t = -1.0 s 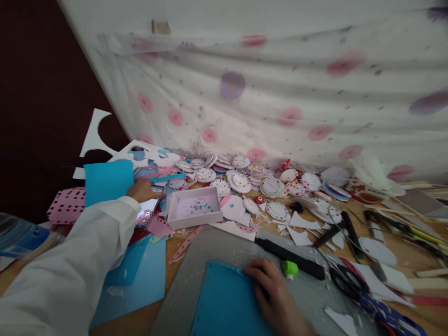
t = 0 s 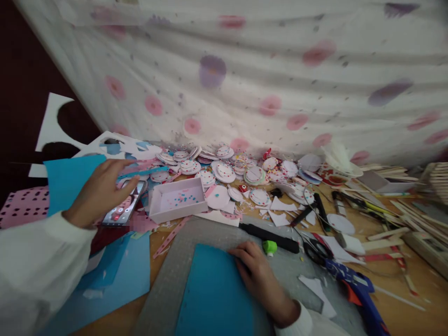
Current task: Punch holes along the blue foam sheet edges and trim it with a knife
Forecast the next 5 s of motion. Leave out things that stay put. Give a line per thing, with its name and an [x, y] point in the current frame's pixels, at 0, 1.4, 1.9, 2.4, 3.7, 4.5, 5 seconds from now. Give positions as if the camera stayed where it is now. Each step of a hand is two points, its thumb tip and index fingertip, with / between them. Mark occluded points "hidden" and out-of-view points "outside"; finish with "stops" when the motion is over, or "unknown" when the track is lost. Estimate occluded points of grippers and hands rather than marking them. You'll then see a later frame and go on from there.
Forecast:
blue foam sheet with punched edge: [216, 292] [217, 284] [219, 283] [217, 284] [216, 283] [219, 281] [218, 286]
left hand: [144, 183]/[144, 169] [130, 182]/[128, 169] [148, 187]/[128, 186] [148, 189]/[132, 191] [139, 177]/[128, 176] [208, 244]/[217, 246] [201, 254]/[214, 248]
right hand: [238, 258]/[228, 255] [242, 252]/[227, 248] [242, 252]/[227, 249] [242, 252]/[227, 249] [241, 253]/[227, 249] [237, 248]/[229, 245] [237, 256]/[230, 247]

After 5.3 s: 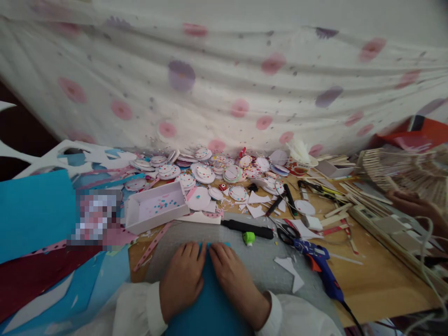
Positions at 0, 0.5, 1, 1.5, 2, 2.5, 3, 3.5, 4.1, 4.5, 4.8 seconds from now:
blue foam sheet with punched edge: [209, 301] [205, 291] [201, 290] [194, 284] [195, 285] [192, 294] [178, 302] [180, 303] [182, 300] stops
black utility knife: [248, 229] [248, 229] [248, 229] [248, 229] [248, 229] [248, 229] [249, 231] [246, 268] [248, 265] [246, 261] [245, 259]
small green hole punch: [249, 238] [249, 238] [249, 238] [249, 238] [251, 226] [252, 214] [247, 210] stops
left hand: [197, 271]/[207, 248] [187, 273]/[194, 250] [184, 277]/[193, 250] [175, 266]/[188, 242] [208, 258]/[211, 250] [210, 254]/[206, 256] [201, 250]/[198, 253] [196, 246]/[201, 246] [198, 271]/[211, 252] stops
right hand: [216, 260]/[208, 251] [226, 263]/[214, 254] [223, 260]/[206, 244] [229, 267]/[219, 252] [248, 248]/[242, 240] [250, 218]/[247, 208] [251, 236]/[250, 226] [261, 273]/[253, 263] [259, 271]/[250, 263] [259, 266]/[250, 261] [256, 264]/[247, 259]

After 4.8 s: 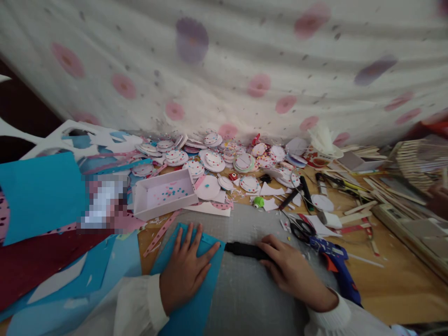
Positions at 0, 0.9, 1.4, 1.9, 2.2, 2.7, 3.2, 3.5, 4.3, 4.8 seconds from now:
blue foam sheet with punched edge: [189, 285] [189, 284] [189, 283] [189, 284] [189, 283] [189, 281] [189, 278] [189, 279] [189, 277] [189, 269]
black utility knife: [255, 252] [255, 249] [259, 261] [256, 259] [257, 260] [257, 260] [256, 259] [256, 259] stops
right hand: [266, 258]/[256, 252] [265, 254]/[257, 247] [271, 265]/[260, 258] [267, 264]/[257, 257] [268, 266]/[258, 258] [267, 264]/[257, 256] [268, 266]/[257, 257] [268, 265]/[257, 257] [267, 267]/[257, 258] [265, 269]/[255, 259]

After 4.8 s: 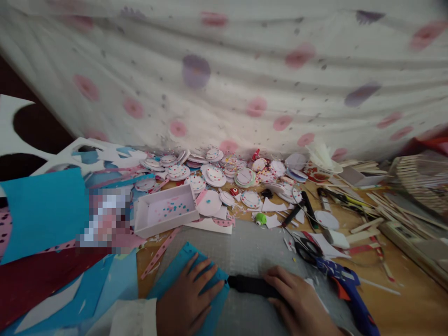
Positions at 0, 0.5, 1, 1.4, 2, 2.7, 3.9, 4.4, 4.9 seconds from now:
blue foam sheet with punched edge: [190, 294] [191, 299] [191, 299] [190, 301] [189, 302] [190, 300] [194, 311] [192, 308] [192, 306]
black utility knife: [260, 287] [261, 285] [261, 287] [260, 287] [254, 278] [239, 258] [255, 281] [250, 279] [248, 276]
left hand: [203, 301]/[226, 286] [206, 303]/[225, 283] [205, 299]/[226, 284] [206, 298]/[227, 285] [207, 299]/[227, 286] [208, 299]/[227, 286] [213, 279]/[217, 273] [204, 294]/[219, 274] [206, 294]/[220, 274]
right hand: [272, 295]/[260, 283] [273, 292]/[261, 278] [276, 298]/[262, 283] [273, 296]/[261, 282] [268, 286]/[256, 273] [252, 264]/[244, 256] [266, 289]/[257, 282] [260, 287]/[250, 277] [257, 283]/[247, 272]

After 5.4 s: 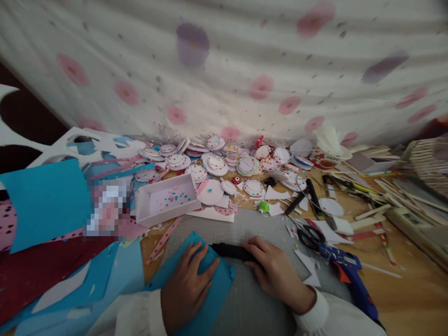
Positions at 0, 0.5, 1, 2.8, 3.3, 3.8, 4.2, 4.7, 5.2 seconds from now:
blue foam sheet with punched edge: [195, 287] [196, 287] [196, 287] [239, 287] [241, 305] [218, 292] [195, 293] [194, 282] [191, 276]
black utility knife: [239, 253] [229, 244] [245, 233] [262, 233] stops
small green hole punch: [263, 207] [263, 207] [263, 207] [263, 207] [263, 207] [263, 207] [263, 208] [215, 223] [211, 229]
shallow white box with confetti: [168, 199] [168, 199] [168, 199] hidden [194, 208] [205, 216] stops
right hand: [250, 259]/[241, 252] [239, 250]/[232, 244] [251, 242]/[248, 233] [256, 248]/[254, 254] [265, 262]/[266, 269] [258, 256]/[261, 266] [259, 209]/[261, 204] [214, 235]/[211, 219] [213, 236]/[202, 223]

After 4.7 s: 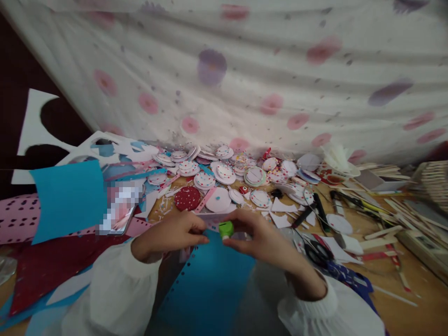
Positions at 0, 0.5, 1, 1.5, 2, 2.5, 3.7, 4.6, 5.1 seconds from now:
blue foam sheet with punched edge: [205, 286] [202, 280] [203, 282] [220, 278] [214, 280] [207, 283] [203, 281] [196, 283] [198, 281]
small green hole punch: [226, 230] [222, 234] [225, 230] [217, 233] [216, 231] [215, 233] [217, 228] [213, 232] [214, 231]
left hand: [208, 241]/[192, 245] [209, 239]/[196, 249] [212, 233]/[202, 245] [211, 236]/[205, 245] [206, 235]/[209, 225] [201, 234]/[209, 225] [217, 248]/[217, 225] [213, 259]/[215, 226] [204, 243]/[204, 237]
right hand: [226, 241]/[223, 225] [224, 242]/[214, 228] [225, 239]/[214, 226] [218, 244]/[210, 226] [214, 243]/[207, 222] [210, 250]/[203, 223] [213, 238]/[204, 226] [212, 241]/[207, 233] [209, 243]/[209, 232]

